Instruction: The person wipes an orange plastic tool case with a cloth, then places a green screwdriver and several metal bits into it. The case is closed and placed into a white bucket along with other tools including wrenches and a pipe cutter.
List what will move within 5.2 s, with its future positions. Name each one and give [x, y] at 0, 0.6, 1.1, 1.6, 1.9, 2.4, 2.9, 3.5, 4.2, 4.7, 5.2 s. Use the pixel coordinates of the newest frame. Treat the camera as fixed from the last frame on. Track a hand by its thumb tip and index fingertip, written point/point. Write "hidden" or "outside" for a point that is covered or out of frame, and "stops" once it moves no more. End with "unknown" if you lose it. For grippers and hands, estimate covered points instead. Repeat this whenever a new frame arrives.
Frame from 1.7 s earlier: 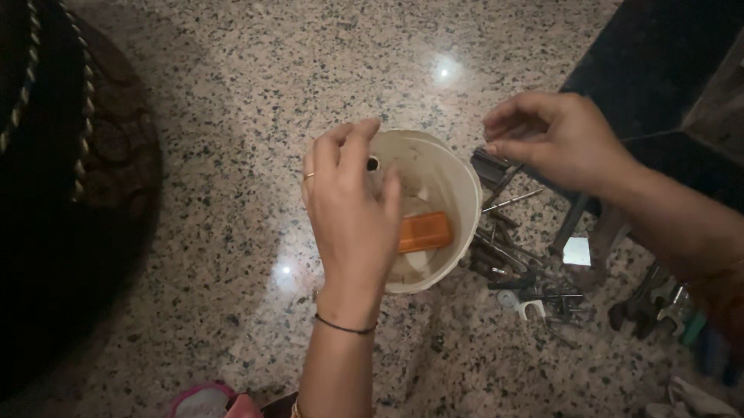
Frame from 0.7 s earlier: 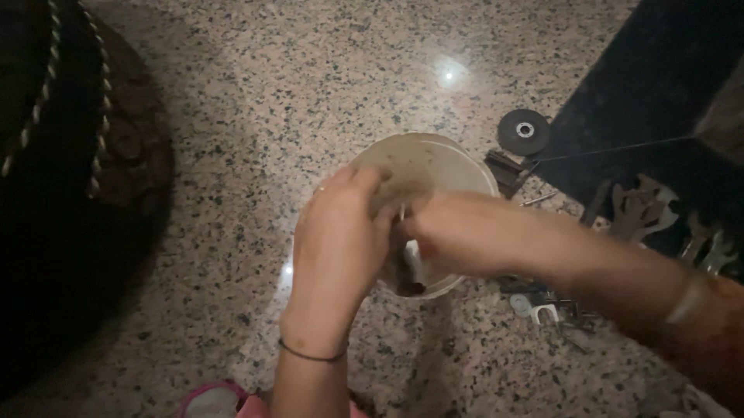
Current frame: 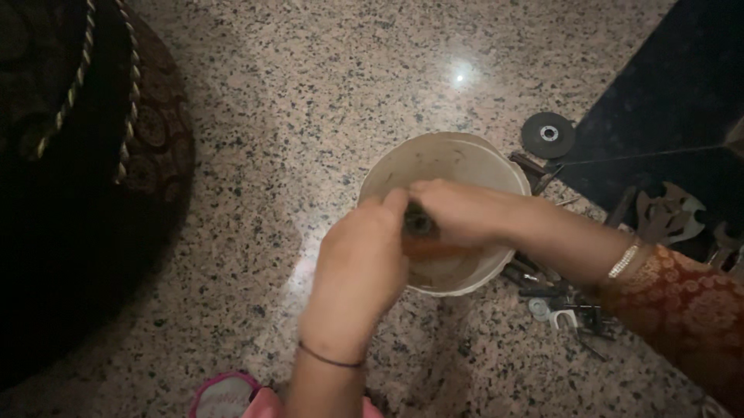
orange plastic tool case: [439, 248] [439, 248] [439, 248] [422, 247] [423, 258] [435, 206] [423, 196] [415, 194] [420, 199] [424, 192] [428, 186]
black metal pipe spanner: [418, 221] [395, 183] [390, 193] [392, 200] [391, 199] [388, 195] [387, 191] [388, 191] [385, 189] [379, 177] [379, 177]
silver tubular socket spanner: hidden [373, 207] hidden hidden hidden hidden [368, 187] [369, 184] [367, 187] stops
dark metal chisel: [622, 207] [622, 207] [622, 207] [622, 207] [622, 207] [622, 207] [622, 207] [622, 207] [622, 207] [622, 207] [629, 220]
left hand: [388, 234]/[399, 205] [368, 205]/[376, 182] [375, 193]/[392, 151] [377, 192]/[389, 149] [377, 191]/[385, 148] [380, 188]/[379, 141] [384, 188]/[378, 138] [386, 190]/[381, 136] [400, 193]/[379, 129] [521, 178]/[503, 124] [610, 256]/[611, 241]
right hand: [409, 254]/[404, 219] [408, 206]/[407, 199] [410, 219]/[410, 207] [440, 266]/[441, 248] [444, 266]/[440, 246] [430, 202]/[424, 184] [434, 188]/[423, 173] [427, 179]/[422, 166] [440, 191]/[429, 176] [586, 172]/[590, 136] [672, 241]/[668, 229]

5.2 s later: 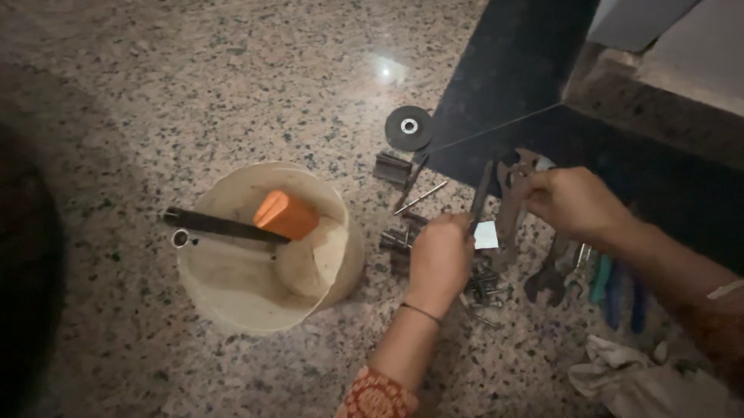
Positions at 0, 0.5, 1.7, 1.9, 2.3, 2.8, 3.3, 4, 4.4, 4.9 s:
dark metal chisel: [480, 197] [483, 191] [363, 222] [307, 217] [244, 245] [257, 262] [284, 265] [264, 259] [251, 261] [258, 246]
left hand: [472, 236]/[470, 222] [475, 223]/[469, 210] [371, 223]/[363, 196] [283, 221]/[276, 195] [189, 265]/[188, 233] [244, 275]/[245, 261] [238, 265]/[244, 274] [180, 269]/[172, 270] [213, 267]/[160, 253] [228, 256]/[153, 219]
right hand: [525, 205]/[523, 194] [535, 204]/[545, 188] [495, 180]/[542, 149] [479, 174]/[517, 135] [370, 128]/[375, 116] [260, 274]/[242, 256] [285, 289]/[281, 272] [286, 288]/[271, 268] [285, 292]/[256, 270] [295, 286]/[283, 276]

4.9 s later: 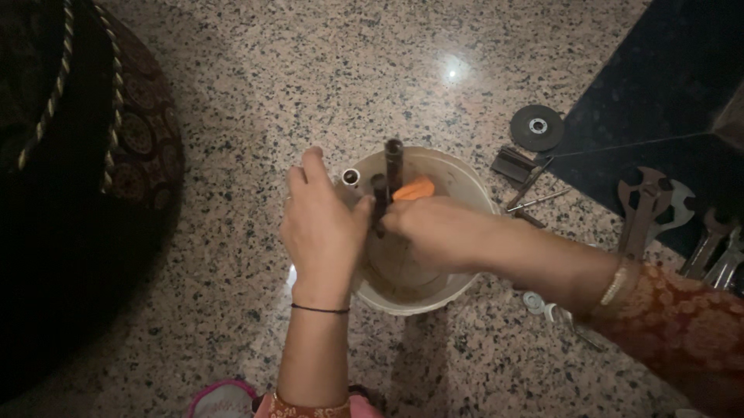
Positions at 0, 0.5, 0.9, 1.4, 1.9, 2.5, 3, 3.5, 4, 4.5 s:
dark metal chisel: [379, 203] [390, 203] [388, 203] [393, 196] [393, 196] [393, 196] [393, 196] hidden hidden hidden
flat rusty multi-wrench: [639, 217] [639, 217] [639, 217] [639, 217] [639, 217] [667, 221] outside [460, 233] [357, 243] [345, 237]
left hand: [369, 203]/[316, 151] [390, 193]/[359, 130] [388, 195]/[357, 134] [565, 194]/[546, 160] [628, 248]/[614, 229] [609, 245]/[586, 228] [619, 194]/[553, 146] [448, 162]/[423, 143] [383, 209]/[369, 194] [354, 227]/[338, 206]
right hand: [417, 247]/[402, 236] [426, 244]/[409, 235] [438, 231]/[414, 228] [576, 171]/[574, 157] [611, 233]/[643, 235] [611, 240]/[648, 228] [600, 223]/[635, 207] [449, 215]/[481, 174] [403, 209]/[400, 172] [378, 227]/[372, 204]

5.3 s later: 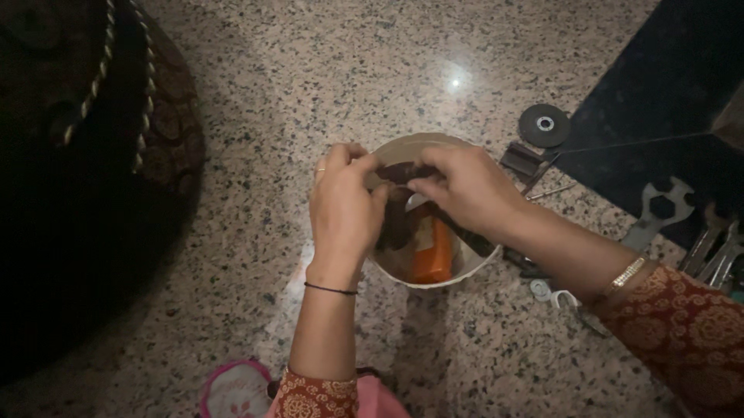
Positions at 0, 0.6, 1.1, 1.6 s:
black metal pipe spanner: [470, 238] [470, 238] [450, 201] [444, 164]
silver tubular socket spanner: [416, 201] [428, 194] [440, 187] [418, 158]
flat rusty multi-wrench: [396, 203] [401, 193] [408, 194] [426, 223]
left hand: [382, 190]/[380, 166] [378, 182]/[387, 143] [389, 183]/[391, 142] [425, 196]/[419, 134]
right hand: [415, 187]/[416, 169] [449, 197]/[446, 185] [477, 215]/[480, 212] [451, 144]/[429, 130]

